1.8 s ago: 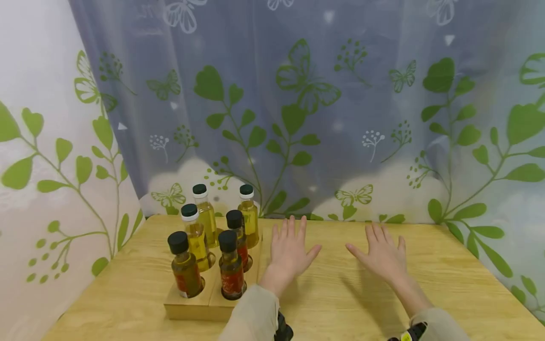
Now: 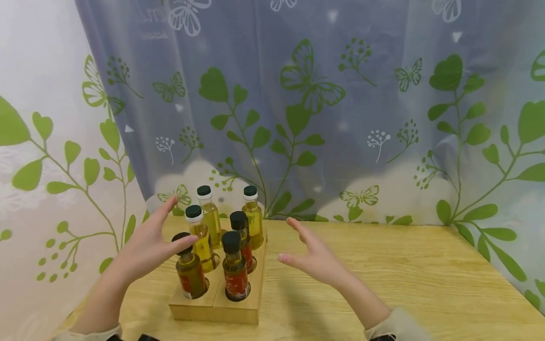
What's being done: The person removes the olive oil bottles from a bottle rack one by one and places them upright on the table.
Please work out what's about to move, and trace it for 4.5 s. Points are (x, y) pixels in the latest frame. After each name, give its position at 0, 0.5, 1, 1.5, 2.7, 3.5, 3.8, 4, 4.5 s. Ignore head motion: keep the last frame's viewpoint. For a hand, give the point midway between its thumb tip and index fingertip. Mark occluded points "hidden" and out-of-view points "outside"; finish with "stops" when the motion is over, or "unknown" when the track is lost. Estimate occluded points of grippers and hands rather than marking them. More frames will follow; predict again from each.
wooden bottle rack: (220, 282) (220, 282) (220, 282) (219, 283) (219, 282) (222, 282) (227, 281) (231, 281) (242, 281)
light olive oil bottle with black label: (253, 219) (253, 219) (253, 219) (253, 219) (253, 219) (253, 220) (257, 219) (260, 220) (270, 220)
dark olive oil bottle with red label: (243, 242) (243, 242) (243, 242) (243, 242) (243, 242) (245, 243) (249, 242) (253, 243) (264, 242)
olive oil bottle with red script label: (235, 268) (235, 268) (235, 268) (235, 268) (235, 268) (239, 269) (243, 269) (247, 268) (259, 269)
left hand: (193, 211) (166, 239) (170, 268) (184, 279) (194, 280) (194, 281) (197, 281) (201, 280) (212, 279)
right hand: (283, 231) (270, 245) (264, 267) (259, 278) (257, 282) (260, 282) (264, 281) (267, 281) (278, 281)

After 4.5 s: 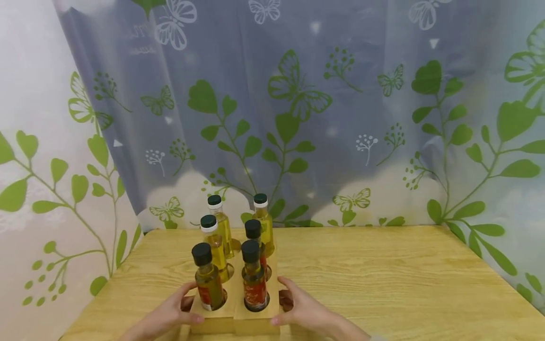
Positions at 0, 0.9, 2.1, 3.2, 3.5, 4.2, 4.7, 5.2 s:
wooden bottle rack: (237, 291) (262, 289) (297, 286) (309, 287) stops
light olive oil bottle with black label: (263, 227) (287, 224) (318, 215) (329, 216) stops
dark olive oil bottle with red label: (258, 250) (281, 239) (314, 243) (326, 248) stops
olive oil bottle with red script label: (254, 278) (281, 277) (318, 275) (332, 277) stops
left hand: (207, 291) (231, 288) (263, 284) (274, 284) stops

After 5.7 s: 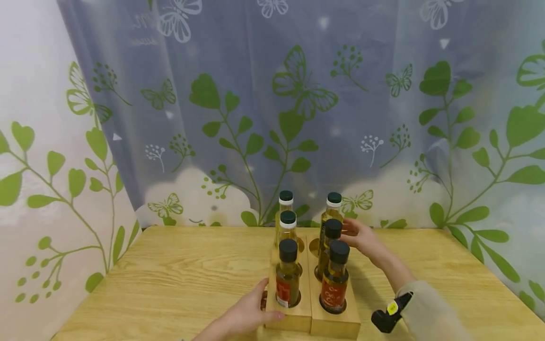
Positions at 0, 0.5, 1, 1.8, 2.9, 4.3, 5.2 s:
light olive oil bottle with black label: (331, 217) (331, 217) (331, 217) (349, 210) (400, 235) stops
right hand: (336, 223) (330, 226) (331, 226) (350, 207) (401, 227) (403, 233) (381, 242)

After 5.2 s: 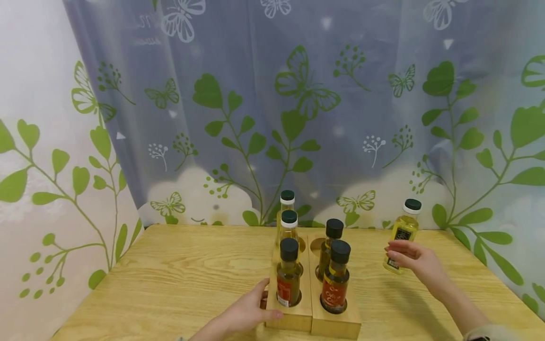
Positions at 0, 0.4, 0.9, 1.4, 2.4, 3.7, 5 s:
dark olive oil bottle with red label: (329, 249) (329, 249) (329, 249) (329, 249) (334, 242) (376, 244) (416, 260)
right hand: (383, 243) (354, 245) (336, 245) (332, 246) (334, 235) (373, 231) (417, 246)

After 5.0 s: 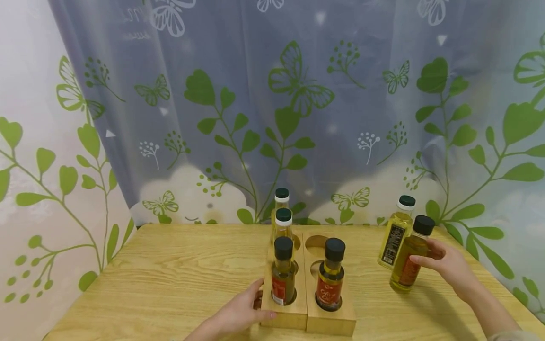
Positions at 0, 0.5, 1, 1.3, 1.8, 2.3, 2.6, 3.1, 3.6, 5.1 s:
right hand: (410, 242) (409, 245) (410, 245) (411, 246) (421, 252) (406, 257) (388, 254) (362, 254) (343, 263) (328, 267)

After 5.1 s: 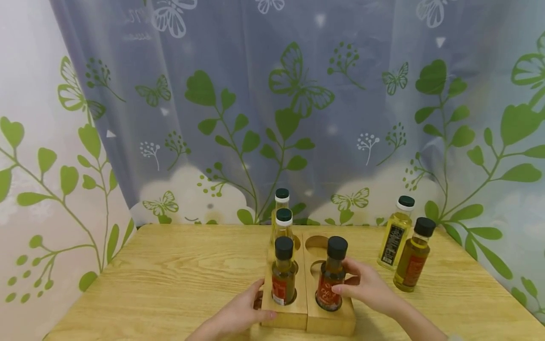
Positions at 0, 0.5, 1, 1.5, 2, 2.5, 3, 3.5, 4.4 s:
olive oil bottle with red script label: (331, 276) (340, 269) (351, 262) (369, 263) (388, 266) (408, 276) (425, 282) (434, 284) (438, 286)
right hand: (328, 267) (338, 255) (349, 248) (366, 252) (385, 254) (402, 262) (424, 266) (433, 265) (437, 269)

